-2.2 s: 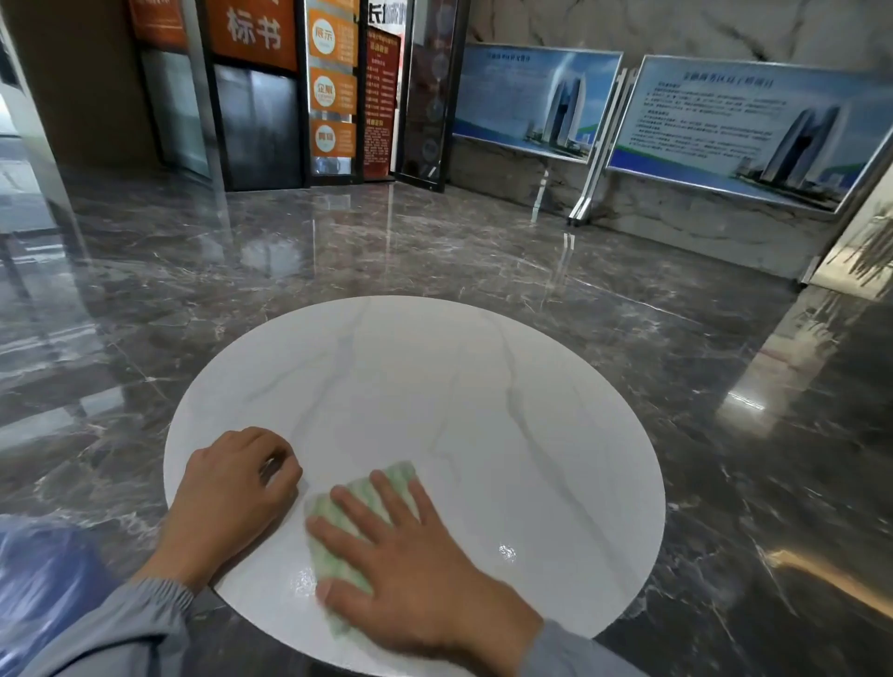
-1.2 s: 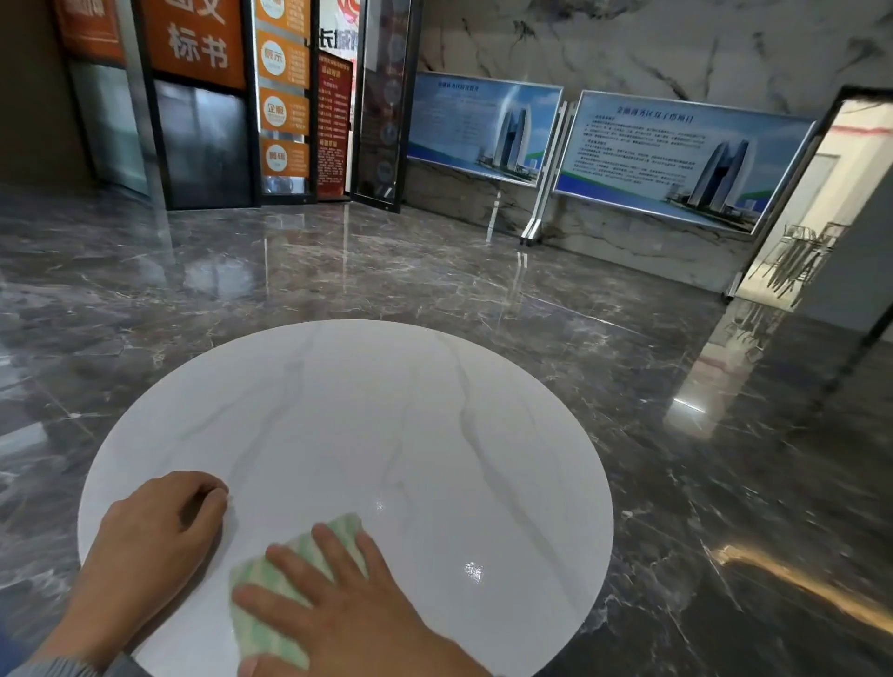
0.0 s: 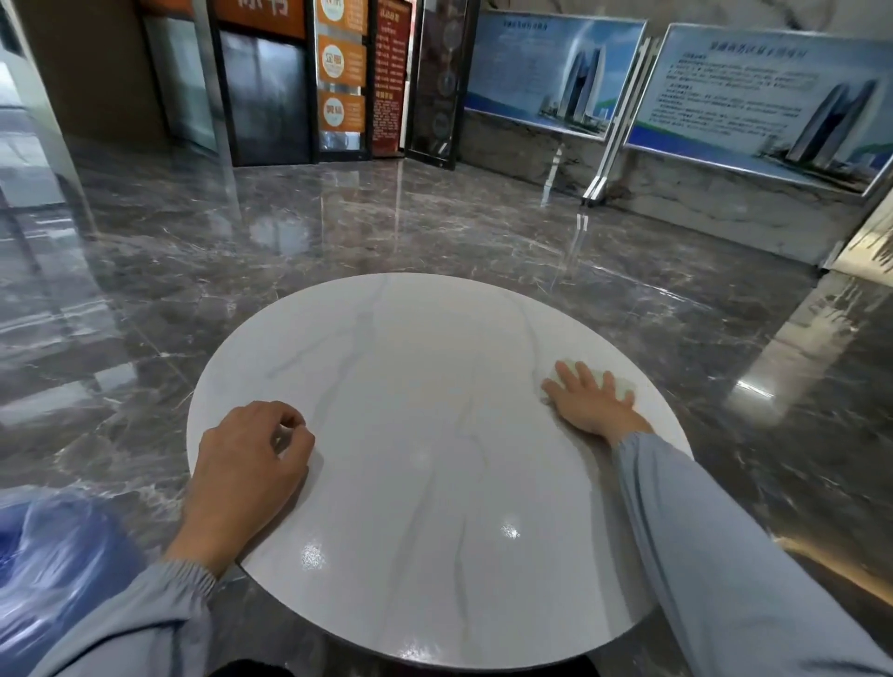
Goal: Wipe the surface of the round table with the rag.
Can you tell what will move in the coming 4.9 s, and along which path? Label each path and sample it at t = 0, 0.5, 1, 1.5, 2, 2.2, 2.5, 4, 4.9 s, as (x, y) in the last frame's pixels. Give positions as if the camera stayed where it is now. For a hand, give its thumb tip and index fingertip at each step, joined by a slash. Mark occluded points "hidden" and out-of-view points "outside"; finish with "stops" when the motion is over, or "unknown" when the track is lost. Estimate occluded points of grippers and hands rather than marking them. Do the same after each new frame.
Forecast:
light green rag: (586, 391) (377, 391) (618, 379) (570, 338) (274, 323) (314, 311) (463, 298) (429, 283) (506, 297)
left hand: (301, 429)/(301, 433) (299, 435)/(296, 433) (304, 437)/(304, 437) (287, 398)/(282, 395) (287, 405)/(280, 395) (288, 404)/(282, 393) (293, 406)/(284, 393) (301, 401)/(286, 393) (304, 400)/(288, 393)
right hand: (549, 386)/(560, 365) (344, 404)/(347, 372) (584, 371)/(594, 358) (535, 331)/(547, 320) (238, 336)/(240, 316) (284, 317)/(289, 299) (435, 295)/(447, 285) (403, 286)/(410, 274) (478, 291)/(490, 286)

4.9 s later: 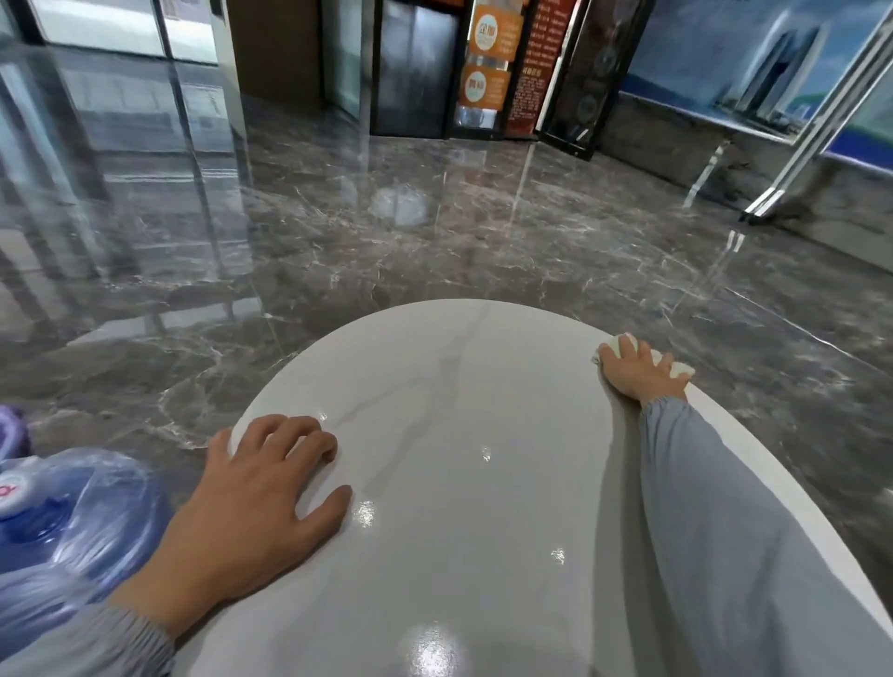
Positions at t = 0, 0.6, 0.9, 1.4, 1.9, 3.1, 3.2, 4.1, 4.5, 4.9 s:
light green rag: (640, 363) (334, 351) (500, 342) (304, 383) (278, 553) outside outside outside outside outside
left hand: (343, 491)/(330, 466) (335, 490)/(324, 468) (329, 481)/(318, 467) (239, 444)/(241, 423) (167, 518)/(192, 493) (152, 584)/(178, 539) (204, 579)/(220, 525) (352, 627)/(331, 597) (356, 628)/(337, 597) (363, 642)/(336, 599)
right hand: (604, 349)/(620, 341) (305, 368)/(304, 338) (465, 342)/(478, 320) (265, 408)/(264, 371) (237, 594)/(230, 514) outside outside outside outside outside

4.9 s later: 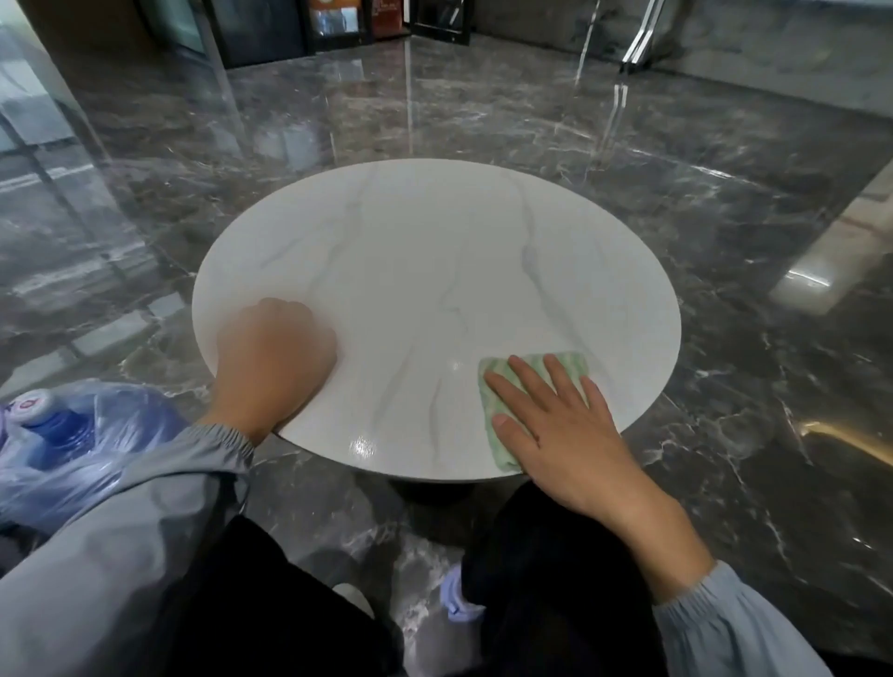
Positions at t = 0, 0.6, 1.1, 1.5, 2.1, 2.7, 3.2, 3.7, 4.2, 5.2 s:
light green rag: (537, 405) (507, 397) (513, 415) (501, 396) (553, 354) (637, 305) (525, 321) (547, 275) (582, 275) (519, 248)
left hand: (328, 332)/(308, 331) (335, 337)/(310, 332) (350, 354)/(342, 341) (350, 352)/(343, 340) (348, 353)/(341, 341) (348, 352)/(341, 341) (344, 352)/(340, 342) (346, 352)/(341, 341) (337, 351)/(334, 340) (334, 346)/(334, 339)
right hand: (503, 412)/(492, 366) (478, 409)/(467, 360) (488, 434)/(473, 380) (461, 421)/(447, 368) (517, 366)/(510, 326) (602, 304)/(603, 280) (502, 331)/(494, 297) (515, 283)/(514, 254) (550, 279)/(554, 255) (490, 255)/(491, 239)

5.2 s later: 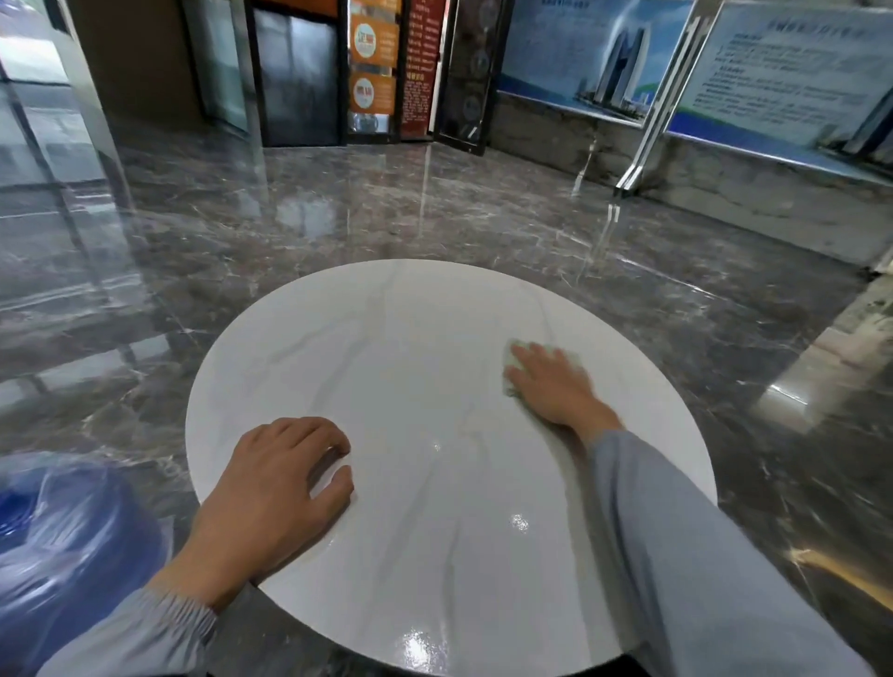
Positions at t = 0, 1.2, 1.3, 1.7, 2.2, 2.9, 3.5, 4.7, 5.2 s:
light green rag: (543, 368) (610, 353) (632, 359) (536, 315) (414, 299) (563, 304) (304, 292) (302, 300) (300, 332)
left hand: (344, 471)/(343, 459) (352, 462)/(348, 451) (362, 443)/(359, 428) (378, 433)/(376, 409) (380, 430)/(379, 407) (381, 434)/(378, 408) (382, 441)/(380, 408) (384, 424)/(380, 399) (316, 426)/(315, 432)
right hand: (514, 374)/(514, 354) (581, 348)/(587, 335) (602, 350)/(608, 342) (509, 314)/(514, 299) (389, 300)/(392, 283) (538, 306)/(539, 299) (288, 301)/(277, 285) (284, 316)/(267, 296) (279, 339)/(265, 319)

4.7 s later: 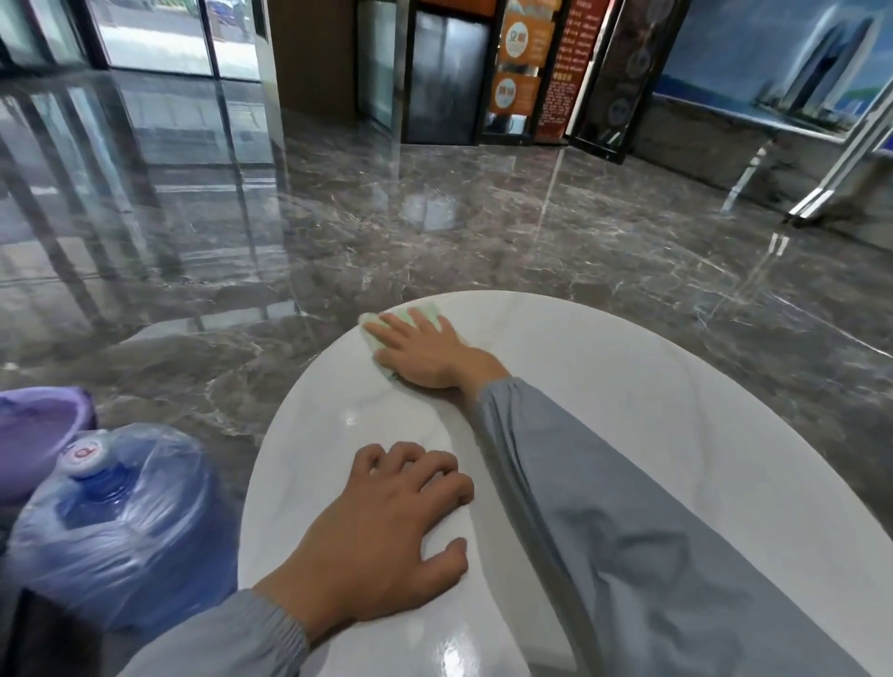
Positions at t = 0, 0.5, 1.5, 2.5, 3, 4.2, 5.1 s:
light green rag: (403, 334) (394, 376) (335, 410) (301, 524) outside outside outside
left hand: (469, 543)/(470, 499) (385, 537)/(383, 544) (240, 511)/(238, 485) (149, 550)/(196, 511) (350, 600)/(352, 557) outside outside
right hand: (382, 351)/(369, 322) (370, 382)/(362, 352) (302, 427)/(289, 391) (240, 554)/(235, 494) outside outside outside

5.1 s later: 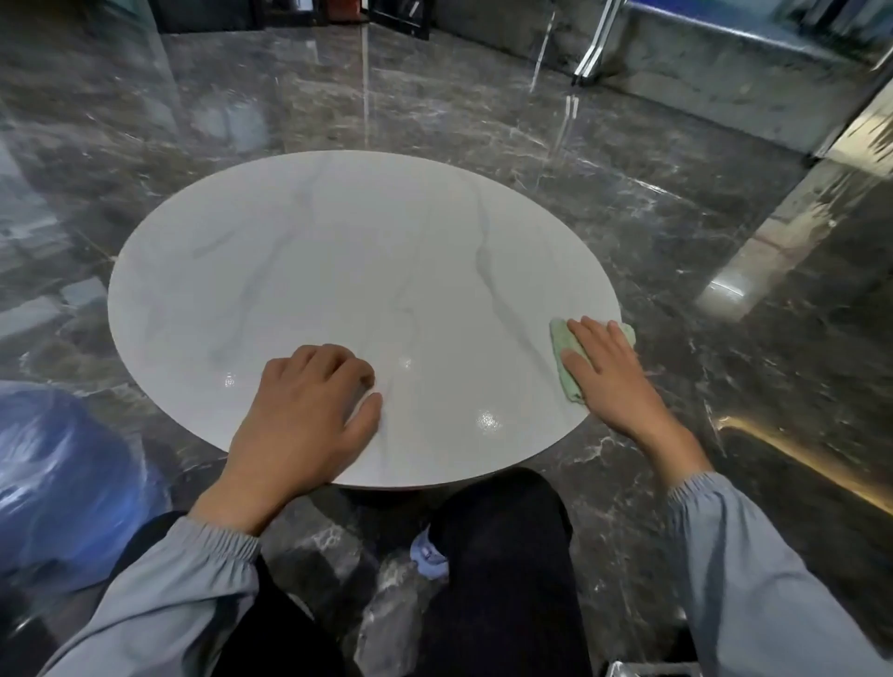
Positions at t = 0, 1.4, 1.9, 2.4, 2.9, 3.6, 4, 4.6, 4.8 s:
light green rag: (589, 356) (567, 390) (582, 344) (478, 389) (408, 366) (403, 372) (505, 319) (505, 319) (425, 354)
left hand: (368, 399)/(360, 390) (367, 400)/(361, 391) (368, 397)/(362, 389) (365, 398)/(360, 390) (357, 388)/(349, 386) (336, 380)/(335, 363) (332, 381)/(333, 361) (325, 377)/(326, 367) (323, 375)/(324, 365)
right hand: (571, 349)/(570, 326) (533, 392)/(528, 364) (552, 339)/(554, 310) (453, 394)/(442, 348) (368, 385)/(351, 342) (358, 406)/(341, 357) (473, 319)/(470, 286) (475, 320)/(472, 287) (399, 382)/(385, 339)

